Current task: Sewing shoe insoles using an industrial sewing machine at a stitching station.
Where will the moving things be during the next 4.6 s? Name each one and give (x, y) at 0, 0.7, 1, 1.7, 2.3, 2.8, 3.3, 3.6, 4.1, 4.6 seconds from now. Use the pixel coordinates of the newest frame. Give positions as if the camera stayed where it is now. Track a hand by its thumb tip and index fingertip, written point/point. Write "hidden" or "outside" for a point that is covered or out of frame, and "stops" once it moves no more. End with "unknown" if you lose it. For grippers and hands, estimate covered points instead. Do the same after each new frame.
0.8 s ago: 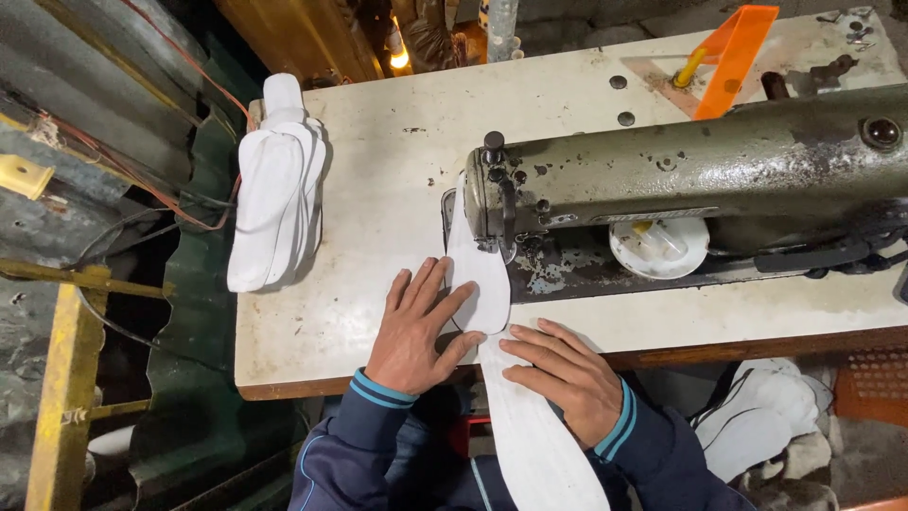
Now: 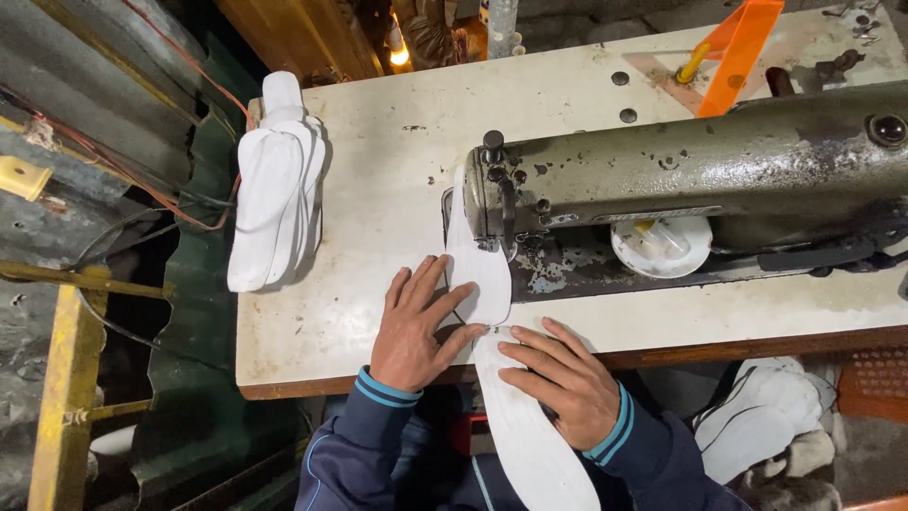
white shoe insole: (472, 246) (471, 239) (470, 238) (469, 230) (470, 226) (466, 219) (465, 213) (463, 212) (462, 207) (460, 203)
white shoe insole: (528, 426) (524, 422) (519, 421) (513, 414) (514, 409) (513, 404) (511, 393) (508, 391) (507, 387) (505, 381)
left hand: (482, 330)/(471, 288) (480, 317)/(472, 280) (482, 313)/(471, 278) (478, 305)/(471, 271) (470, 310)/(481, 291) (476, 309)/(488, 293) (477, 303)/(486, 288) (477, 299)/(485, 285) (476, 294)/(484, 279) (474, 289)/(483, 275)
right hand: (515, 407)/(503, 372) (509, 392)/(500, 360) (508, 401)/(496, 355) (517, 374)/(497, 348) (520, 371)/(499, 346) (528, 365)/(500, 341) (527, 356)/(498, 335) (525, 357)/(500, 327) (521, 354)/(501, 322) (522, 353)/(500, 317)

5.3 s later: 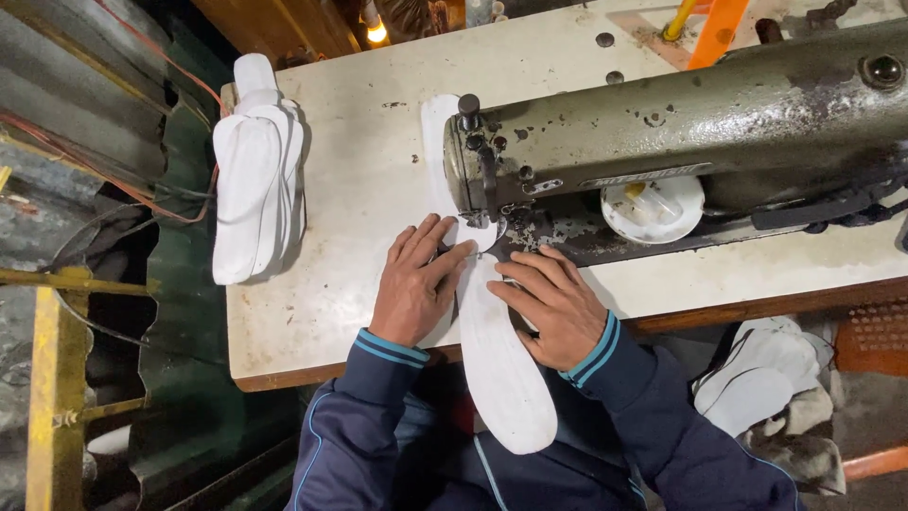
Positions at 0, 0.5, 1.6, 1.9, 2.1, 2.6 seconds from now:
white shoe insole: (499, 353) (503, 351) (501, 340) (497, 336) stops
left hand: (464, 262)/(474, 247) (463, 262)/(465, 240) (464, 253)/(463, 234) (462, 249)/(461, 230) stops
right hand: (516, 323)/(491, 289) (515, 319)/(490, 284) (532, 296)/(491, 275) (531, 297)/(490, 271) stops

